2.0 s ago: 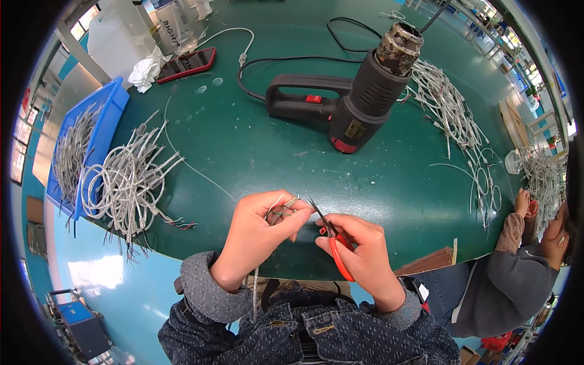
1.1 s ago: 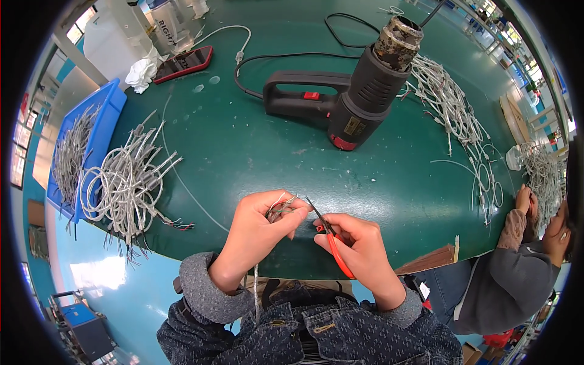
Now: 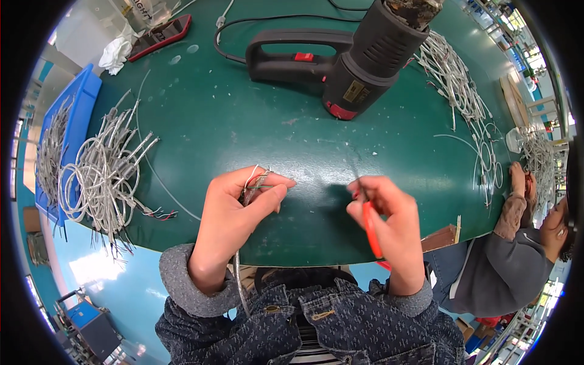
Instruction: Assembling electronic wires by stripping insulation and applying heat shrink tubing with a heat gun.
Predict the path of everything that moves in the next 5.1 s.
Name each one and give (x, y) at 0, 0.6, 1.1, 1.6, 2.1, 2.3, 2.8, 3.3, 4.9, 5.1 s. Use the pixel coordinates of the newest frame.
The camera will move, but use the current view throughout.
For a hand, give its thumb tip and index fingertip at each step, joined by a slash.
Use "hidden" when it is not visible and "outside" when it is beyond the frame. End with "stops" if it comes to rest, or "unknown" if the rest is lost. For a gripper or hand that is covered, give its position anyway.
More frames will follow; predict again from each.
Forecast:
red-handled scissors: (368, 210) (322, 230) (322, 229) (347, 229) (369, 226) (395, 205) (399, 197) stops
grey cable with exposed colored wires: (253, 190) (261, 203) (261, 203) (268, 201) (261, 196) (254, 207) (246, 257) (242, 277) (255, 284) (254, 281)
long clear heat shrink tubing: (161, 182) (163, 182) (165, 182) (162, 198) (177, 215) stops
left hand: (282, 187)/(289, 183) (292, 202)/(294, 199) (291, 202)/(293, 200) (286, 205)/(286, 197) (279, 205)/(274, 194) (271, 207)/(271, 204) (261, 246)/(282, 238) (268, 263)/(281, 251) (280, 268)/(290, 265) (279, 267)/(291, 263)
right hand: (347, 205)/(353, 186) (309, 230)/(318, 209) (308, 232)/(317, 211) (340, 230)/(348, 213) (372, 222)/(373, 205) (391, 204)/(393, 189) (325, 197)/(327, 192) (333, 223)/(333, 220) (312, 250)/(304, 245) (312, 251)/(306, 246)

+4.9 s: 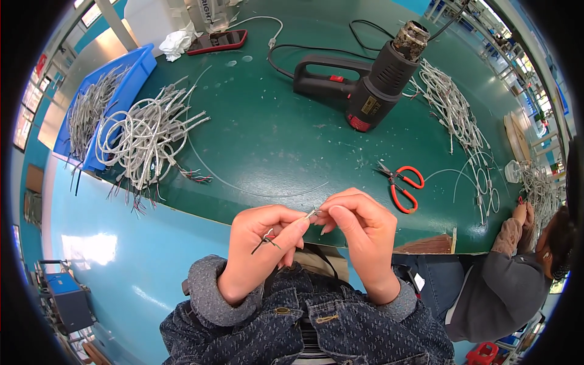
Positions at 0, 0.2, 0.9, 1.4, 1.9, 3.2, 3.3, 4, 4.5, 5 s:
red-handled scissors: (400, 182) (400, 182) (400, 182) (400, 182) (400, 182) (329, 225) (329, 226) (329, 229) (330, 229) (381, 177)
grey cable with exposed colored wires: (275, 237) (274, 236) (278, 237) (277, 236) (288, 228) (284, 215) (285, 214) (286, 215) (289, 212) (290, 211)
left hand: (301, 223)/(309, 224) (300, 223)/(309, 223) (302, 224)/(310, 225) (301, 223)/(310, 224) (307, 224)/(308, 214) (303, 213)/(302, 213) (303, 213)/(303, 213) (304, 212)/(301, 215) (306, 208)/(305, 212) (308, 208)/(307, 211)
right hand: (329, 211)/(324, 205) (329, 212)/(325, 207) (327, 214)/(322, 209) (327, 213)/(323, 208) (320, 219)/(317, 223) (333, 231)/(324, 202) (332, 231)/(325, 202) (331, 233)/(323, 202) (328, 234)/(326, 202) (379, 195)/(380, 176)

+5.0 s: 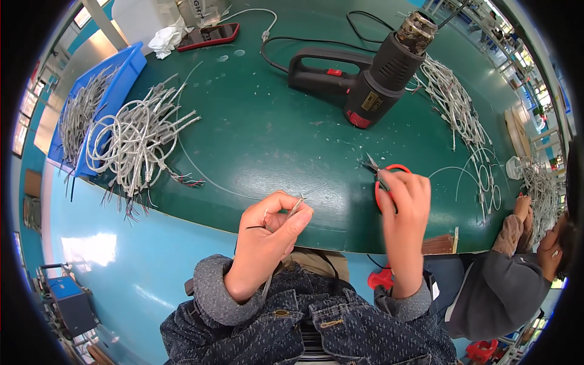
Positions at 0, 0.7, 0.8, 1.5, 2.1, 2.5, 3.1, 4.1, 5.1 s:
red-handled scissors: (383, 180) (387, 179) (387, 179) (387, 179) (387, 179) (387, 179) (387, 179) (387, 179) (329, 228)
grey cable with exposed colored wires: (287, 217) (278, 239) (280, 241) (282, 243) (285, 242) (278, 229) (282, 225) (291, 233) (274, 223)
left hand: (305, 213)/(305, 217) (296, 217)/(318, 222) (298, 220)/(319, 226) (306, 227)/(322, 231) (307, 225)/(317, 235) (294, 213)/(309, 233) (300, 212)/(314, 219) (312, 231)/(313, 217) (296, 219)/(295, 219)
right hand: (380, 197)/(381, 178) (330, 213)/(331, 204) (331, 211)/(327, 206) (330, 215)/(324, 210) (336, 210)/(337, 208) (343, 204)/(345, 196) (337, 206)/(337, 204) (326, 221)/(330, 204) (327, 234)/(322, 209)

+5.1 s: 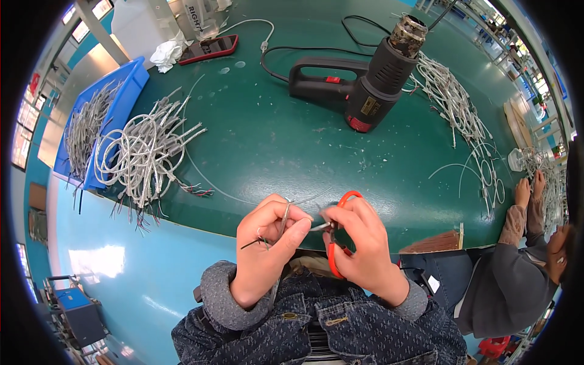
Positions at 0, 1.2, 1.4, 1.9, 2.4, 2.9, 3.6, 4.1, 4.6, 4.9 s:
red-handled scissors: (335, 230) (330, 238) (334, 235) (396, 183) stops
grey cable with exposed colored wires: (282, 228) (283, 227) (283, 226) (292, 227) (295, 227) (271, 173) (329, 102) (320, 109) stops
left hand: (303, 223)/(303, 223) (306, 225)/(305, 219) (306, 224)/(304, 220) (312, 225)/(312, 225) (317, 224)/(320, 221) (299, 143)/(313, 141) (356, 96)/(361, 75) (348, 101)/(353, 79) (346, 99)/(353, 81) (347, 96)/(353, 79)
right hand: (333, 236)/(327, 212) (329, 236)/(320, 208) (334, 231)/(329, 201) (342, 226)/(339, 213) (330, 221)/(331, 215) (403, 133)/(402, 129) (386, 80)/(380, 77) (382, 93)/(389, 79) (374, 95)/(385, 79) (376, 93)/(382, 82)

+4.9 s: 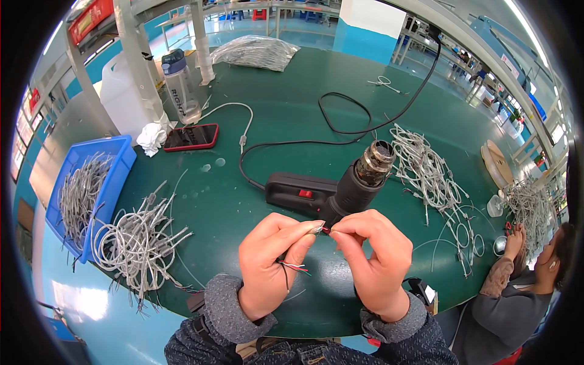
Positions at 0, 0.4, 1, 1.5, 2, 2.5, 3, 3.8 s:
grey cable with exposed colored wires: (287, 251) (287, 253) (290, 256) (293, 258) (288, 254) (290, 254) (287, 250) (308, 167)

